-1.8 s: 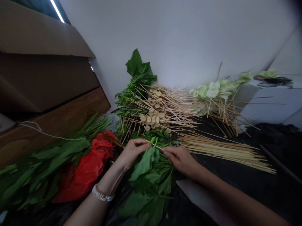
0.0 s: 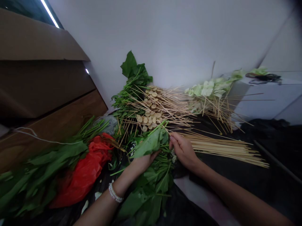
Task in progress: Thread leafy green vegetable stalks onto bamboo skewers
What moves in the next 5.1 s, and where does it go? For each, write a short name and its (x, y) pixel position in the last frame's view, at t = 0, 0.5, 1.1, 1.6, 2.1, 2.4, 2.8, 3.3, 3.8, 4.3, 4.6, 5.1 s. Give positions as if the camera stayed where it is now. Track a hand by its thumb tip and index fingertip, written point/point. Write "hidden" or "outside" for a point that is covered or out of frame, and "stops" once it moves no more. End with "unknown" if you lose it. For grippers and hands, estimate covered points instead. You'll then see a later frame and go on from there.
bamboo skewer: (169, 134) (174, 133) (166, 140) (161, 145) (161, 146) (161, 146) (175, 128) (180, 125) (181, 125) (170, 137) (163, 145) (163, 145)
leafy green stalk: (152, 141) (155, 136) (172, 149) (146, 160) (146, 161) (146, 161) (157, 143) (163, 125) (162, 126) (170, 155) (146, 157) (146, 158)
leafy green stalk: hidden hidden (138, 150) (139, 151) (139, 151) (141, 152) (153, 137) hidden hidden hidden hidden hidden
right hand: (171, 138)/(168, 144) (174, 135)/(171, 141) (173, 141)/(168, 137) (165, 149)/(157, 148) (165, 149)/(157, 146) (164, 150)/(156, 147) (176, 135)/(171, 135) (181, 128)/(178, 129) (182, 128)/(178, 129) (171, 142)/(165, 144) (165, 147)/(160, 149) (165, 147)/(159, 149)

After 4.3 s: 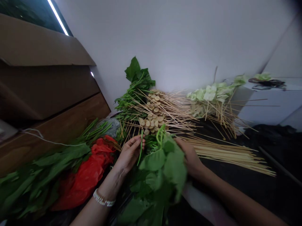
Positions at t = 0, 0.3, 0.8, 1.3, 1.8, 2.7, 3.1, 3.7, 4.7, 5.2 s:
bamboo skewer: (172, 142) (165, 149) (165, 149) (165, 149) (165, 150) (165, 152) (170, 143) (184, 130) (171, 144) (163, 153)
leafy green stalk: (173, 160) (149, 161) (148, 162) (148, 163) (148, 164) (149, 165) (153, 158) (165, 131) (174, 141) (148, 168)
thin green stalk: (141, 148) (144, 145) (144, 144) (144, 144) (145, 144) (148, 149) (151, 140) hidden hidden hidden
left hand: (143, 140)/(144, 136) (146, 141)/(147, 138) (147, 142)/(147, 139) (146, 142)/(147, 139) (147, 142)/(146, 139) (149, 146)/(150, 144) (139, 136)/(149, 140) (155, 156)/(164, 150) (137, 136)/(136, 130) (142, 140)/(140, 137)
right hand: (173, 147)/(168, 149) (168, 152)/(162, 153) (168, 152)/(162, 153) (168, 152)/(162, 153) (167, 152)/(162, 154) (168, 155)/(163, 158) (173, 146)/(169, 149) (185, 134)/(181, 135) (186, 134)/(182, 137) (167, 155)/(161, 158)

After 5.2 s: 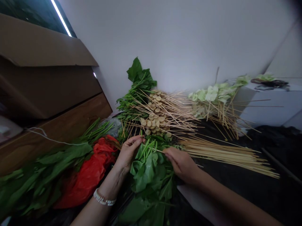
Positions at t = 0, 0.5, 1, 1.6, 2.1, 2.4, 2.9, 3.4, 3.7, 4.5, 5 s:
bamboo skewer: (164, 153) (165, 151) (165, 150) (165, 152) (163, 156) (163, 154) (163, 154) (163, 153) (163, 153) (166, 148) (169, 130)
leafy green stalk: (150, 167) (149, 166) (149, 165) (148, 166) (148, 169) (148, 167) (149, 167) (150, 165) (150, 166) (149, 156) (143, 129)
leafy green stalk: (139, 154) (141, 158) (141, 158) (140, 160) (141, 163) (140, 163) (142, 162) (142, 160) (142, 160) (141, 150) (135, 127)
left hand: (143, 139)/(141, 137) (146, 141)/(146, 139) (147, 142)/(146, 140) (150, 145)/(149, 143) (154, 153)/(154, 151) (151, 150)/(152, 147) (152, 149)/(150, 152) (151, 148)/(150, 148) (149, 146)/(146, 145) (148, 152)/(146, 133) (122, 130)/(137, 131)
right hand: (168, 155)/(163, 158) (168, 153)/(162, 155) (169, 153)/(162, 154) (168, 156)/(161, 155) (166, 158)/(161, 162) (166, 158)/(160, 159) (167, 158)/(161, 161) (169, 158)/(160, 157) (168, 158)/(160, 158) (168, 151)/(163, 151) (177, 134)/(172, 135)

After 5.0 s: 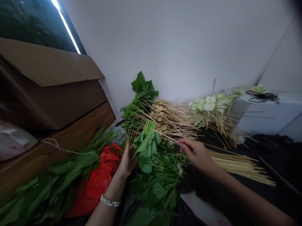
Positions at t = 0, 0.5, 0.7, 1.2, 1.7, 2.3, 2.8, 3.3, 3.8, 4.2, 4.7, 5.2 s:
bamboo skewer: (172, 140) (175, 130) (174, 134) (175, 109) (160, 69) hidden hidden hidden hidden hidden hidden hidden
leafy green stalk: (151, 141) (153, 126) (148, 129) (149, 98) (156, 40) (145, 85) (150, 86) (150, 86) (150, 86) hidden hidden hidden
leafy green stalk: (142, 137) (146, 123) (141, 123) hidden hidden hidden hidden hidden hidden hidden hidden hidden
loose green leaf: hidden hidden (143, 142) (150, 144) (148, 149) (149, 149) (148, 147) (151, 143) hidden hidden hidden (133, 174)
bunch of leafy greens: (158, 187) (158, 187) (158, 187) (158, 187) (158, 187) (158, 187) (158, 187) (158, 187) (167, 176) (171, 162) stops
left hand: (130, 139)/(143, 140) (149, 154)/(151, 148) (149, 153)/(147, 143) (153, 157)/(154, 156) (152, 158)/(154, 157) (153, 157)/(154, 157) (152, 154)/(153, 152) (156, 148)/(155, 146) (167, 201)/(167, 167) (154, 164)/(161, 152) (145, 177)/(146, 166) (169, 163)/(170, 161)
right hand: (180, 144)/(175, 145) (183, 139)/(179, 139) (180, 140)/(175, 142) (179, 117)/(176, 118) (164, 79)/(161, 75) (148, 102)/(149, 100) (197, 142)/(193, 143) (207, 159)/(204, 162) (211, 159)/(210, 163) (191, 142)/(187, 144) (185, 152)/(179, 149) (186, 153)/(180, 150)

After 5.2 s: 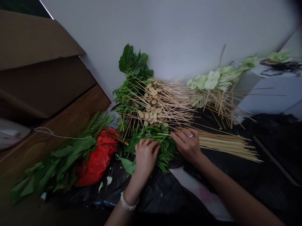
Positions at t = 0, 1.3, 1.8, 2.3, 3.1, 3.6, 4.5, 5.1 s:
bamboo skewer: (172, 136) (168, 140) stops
leafy green stalk: hidden (146, 149) (146, 149) (147, 151) (149, 151) (153, 153) (169, 149) (156, 155)
left hand: (159, 146)/(161, 144) (149, 136)/(148, 135) (150, 137)/(150, 135) (151, 138)/(150, 137) (155, 137)/(155, 136) (163, 141)/(163, 140) (151, 157)/(155, 157) (142, 138)/(142, 137)
right hand: (176, 137)/(170, 134) (174, 144)/(164, 137) (173, 145)/(163, 138) (173, 146)/(164, 139) (173, 147)/(164, 140) (171, 145)/(164, 141) (186, 133)/(181, 130) (171, 145)/(164, 143)

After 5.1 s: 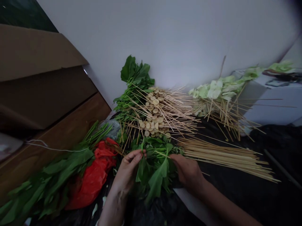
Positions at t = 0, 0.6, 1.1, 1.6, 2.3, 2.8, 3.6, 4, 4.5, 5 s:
bamboo skewer: (171, 158) (169, 163) (169, 164) (169, 164) (169, 166) (167, 165) (167, 166) (187, 160) (181, 163) (173, 157)
leafy green stalk: (160, 174) (147, 172) (148, 172) (150, 170) (155, 172) (162, 173) (163, 178) (188, 187) (171, 180) (166, 165)
leafy green stalk: (142, 164) (143, 173) (142, 175) (145, 174) (147, 180) (153, 182) (154, 184) (178, 196) (161, 185) (156, 170)
left hand: (143, 154)/(143, 151) (149, 156)/(148, 154) (150, 157)/(149, 155) (149, 158)/(148, 155) (152, 161)/(151, 162) (159, 164)/(160, 164) (155, 164)/(160, 168) (161, 158)/(166, 157) (149, 143)/(149, 142) (146, 148)/(144, 145)
right hand: (176, 163)/(168, 159) (172, 166)/(164, 162) (172, 166)/(164, 162) (172, 167)/(164, 162) (174, 169)/(164, 164) (171, 169)/(163, 166) (175, 169)/(166, 167) (188, 165)/(184, 167) (184, 167)/(178, 166) (178, 161)/(170, 156)

